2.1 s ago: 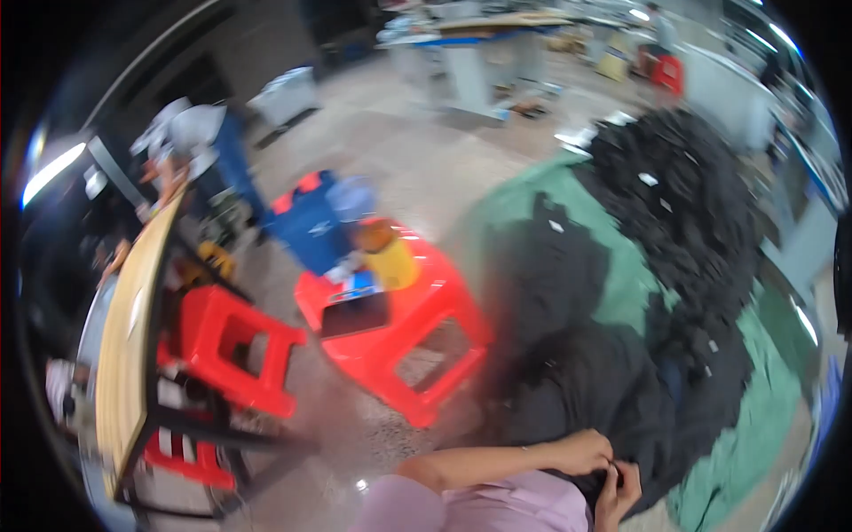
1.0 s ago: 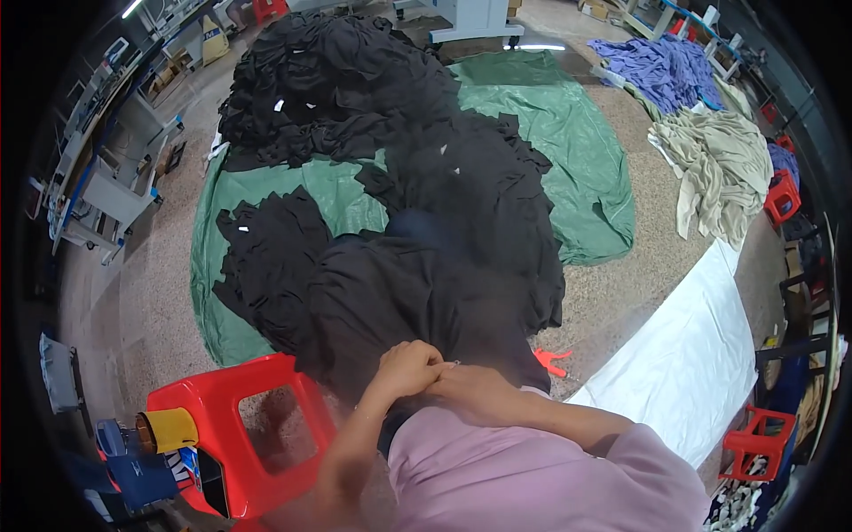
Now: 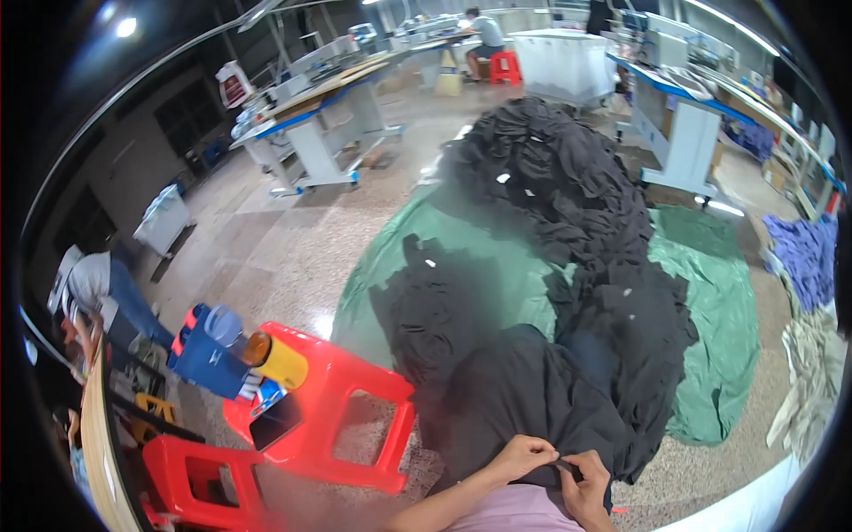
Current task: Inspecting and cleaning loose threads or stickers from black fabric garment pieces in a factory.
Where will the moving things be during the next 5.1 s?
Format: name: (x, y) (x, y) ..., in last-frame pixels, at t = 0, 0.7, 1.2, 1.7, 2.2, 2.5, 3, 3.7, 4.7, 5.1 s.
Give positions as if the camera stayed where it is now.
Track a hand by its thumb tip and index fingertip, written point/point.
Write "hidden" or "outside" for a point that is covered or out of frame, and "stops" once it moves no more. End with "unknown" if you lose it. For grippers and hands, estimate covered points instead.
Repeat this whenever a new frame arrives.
black shirt: (526, 399) (525, 402) (518, 403) (512, 397) (532, 414) (541, 417) (525, 407) (513, 406) (609, 475) (590, 400)
left hand: (555, 455)/(554, 458) (565, 459)/(563, 455) (568, 447)/(564, 448) (582, 453)/(559, 459) (542, 446)/(550, 442) (541, 443)/(546, 446) (547, 464)/(548, 466) (562, 469)/(541, 466) (533, 493)/(567, 411) (472, 414)/(482, 396)
right hand: (562, 467)/(566, 461) (576, 457)/(576, 456) (579, 451)/(576, 452) (547, 479)/(547, 469) (548, 479)/(549, 472) (551, 478)/(550, 473) (558, 472)/(560, 465) (567, 472)/(570, 466) (647, 512)/(648, 498) (703, 302)/(711, 320)

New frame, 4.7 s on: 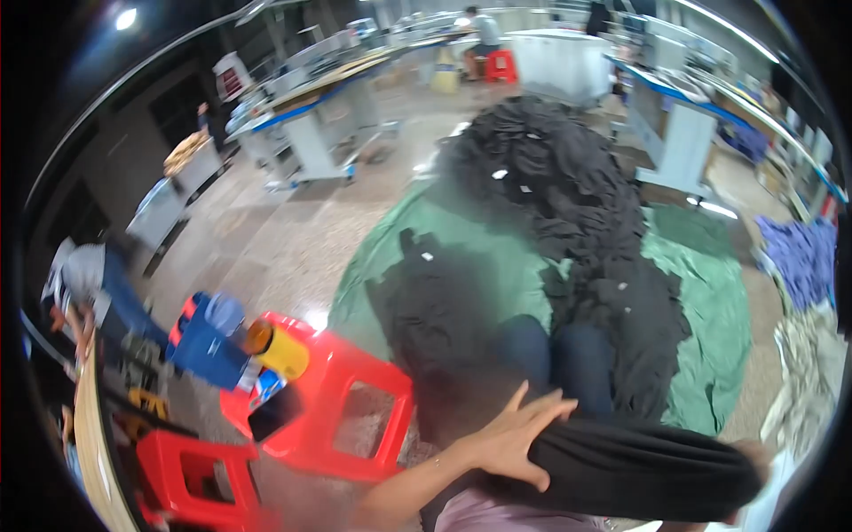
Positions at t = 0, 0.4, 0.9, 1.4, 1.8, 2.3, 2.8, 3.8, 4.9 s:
black shirt: (612, 465) (591, 392) (555, 93) hidden hidden hidden hidden hidden hidden
stack of black shirts: (433, 313) (433, 313) (433, 313) (433, 313) (443, 320) (435, 325) (443, 325) (562, 403) (529, 383)
left hand: (539, 483)/(572, 401) (476, 406)/(485, 388) (447, 244)/(433, 220) (441, 365)/(410, 363) (407, 359)/(416, 379) (413, 384)/(403, 403) (424, 398)/(431, 398) (529, 505)/(546, 491) (546, 444)/(539, 404)
right hand: (650, 501)/(650, 487) (701, 296)/(708, 314) (608, 327)/(608, 290) (548, 325)/(553, 306) (472, 380)/(494, 386) (450, 392)/(480, 388) (460, 379)/(468, 393) (667, 398)/(654, 367) unknown

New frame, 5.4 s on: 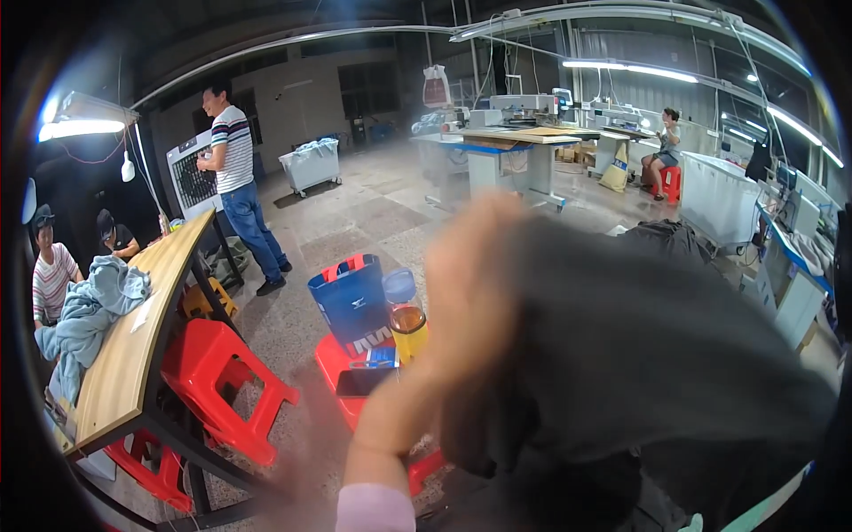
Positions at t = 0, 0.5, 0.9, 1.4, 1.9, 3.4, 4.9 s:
black shirt: (639, 346) (618, 444) (597, 451) (600, 451) (601, 473) (614, 485) (613, 481)
left hand: (524, 251)/(532, 234) (537, 371)/(547, 336) (214, 182)/(229, 171) (297, 186)/(289, 177) (639, 497)/(641, 478) (633, 473)/(629, 473) (618, 487)/(616, 487)

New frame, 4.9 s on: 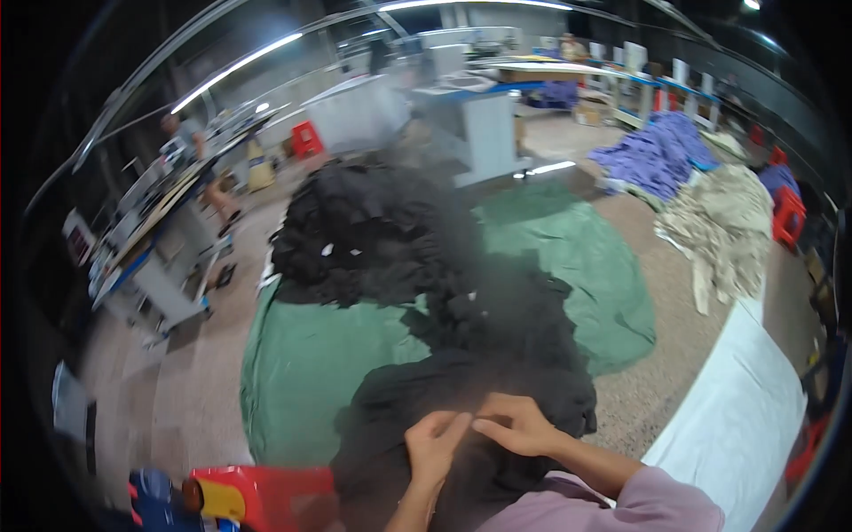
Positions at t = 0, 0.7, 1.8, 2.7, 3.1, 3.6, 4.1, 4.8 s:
black shirt: (453, 419) (430, 429) (425, 428) (406, 436) (403, 435) (415, 443) (435, 432) (455, 429)
left hand: (464, 415)/(464, 416) (473, 392)/(476, 398) (488, 414)/(489, 412) (490, 412)/(492, 408) (502, 392)/(480, 422) (495, 390)/(484, 408) (471, 400)/(463, 418) (476, 413)/(482, 415)
right hand: (478, 424)/(478, 420) (480, 443)/(483, 434) (500, 421)/(495, 411) (494, 411)/(500, 406) (491, 434)/(487, 426) (511, 411)/(517, 405) (505, 427)/(504, 418) (499, 426)/(493, 416)

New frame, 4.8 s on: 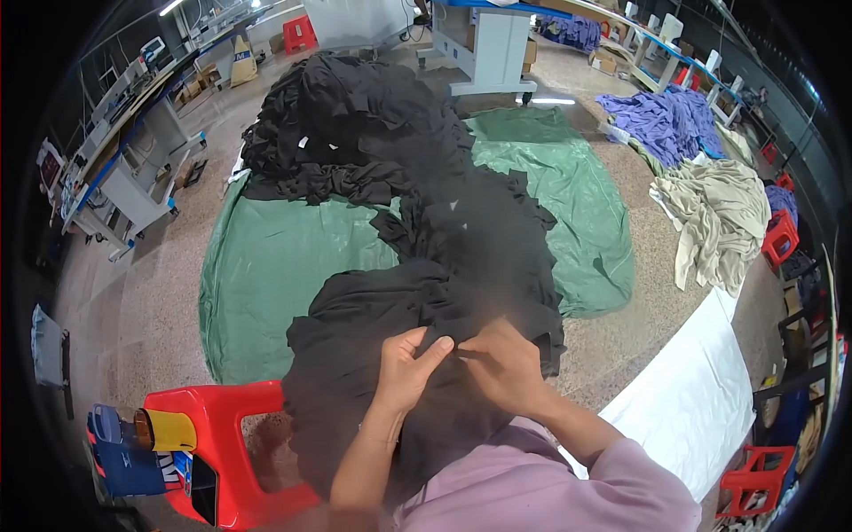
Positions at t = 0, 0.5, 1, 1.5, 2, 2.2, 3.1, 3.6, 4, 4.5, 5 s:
black shirt: (426, 356) (429, 351) (434, 353) (594, 423) outside outside hidden hidden hidden hidden hidden
black shirt: hidden hidden hidden (415, 357) (415, 357) (415, 357) (453, 351) (430, 351) (416, 355) stops
left hand: (449, 339)/(455, 341) (461, 354)/(439, 361) (453, 347)/(442, 359) (462, 513)/(462, 397) (181, 96)/(184, 45) (262, 92)/(250, 71) (391, 343)/(392, 335) (405, 318)/(406, 313) (401, 310)/(405, 304) (410, 328)/(414, 326) (405, 328)/(408, 335)
right hand: (473, 358)/(469, 346) (477, 356)/(472, 342) (461, 344)/(455, 335) (677, 383)/(671, 360) outside (438, 64)/(440, 56) (566, 325)/(559, 309) (447, 298)/(435, 289) (424, 298)/(428, 292) (436, 346)/(430, 334) (437, 359)/(429, 348)

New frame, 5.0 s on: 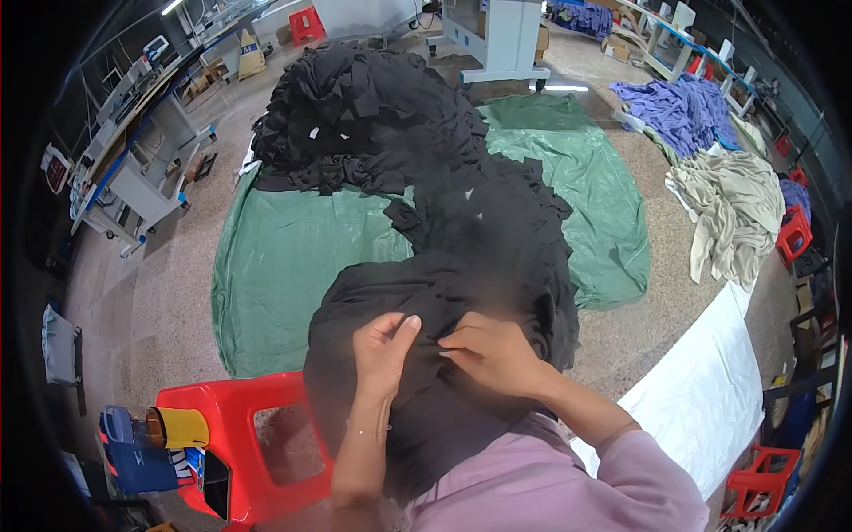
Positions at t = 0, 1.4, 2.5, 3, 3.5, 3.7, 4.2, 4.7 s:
black shirt: (429, 352) (434, 351) (440, 349) (441, 351) (445, 351) (443, 351) (442, 352) (442, 342)
left hand: (421, 322)/(424, 330) (439, 349)/(437, 343) (439, 319)/(441, 321) (447, 337)/(449, 337) (457, 350)/(455, 341) (450, 349)/(450, 345) (447, 339)/(450, 342) (469, 336)/(454, 349)
right hand: (453, 355)/(446, 343) (453, 335)/(451, 332) (470, 375)/(477, 362) (468, 346)/(463, 334) (473, 342)/(470, 335) (466, 338)/(465, 338) (462, 339)/(459, 338) (444, 383)/(439, 375)

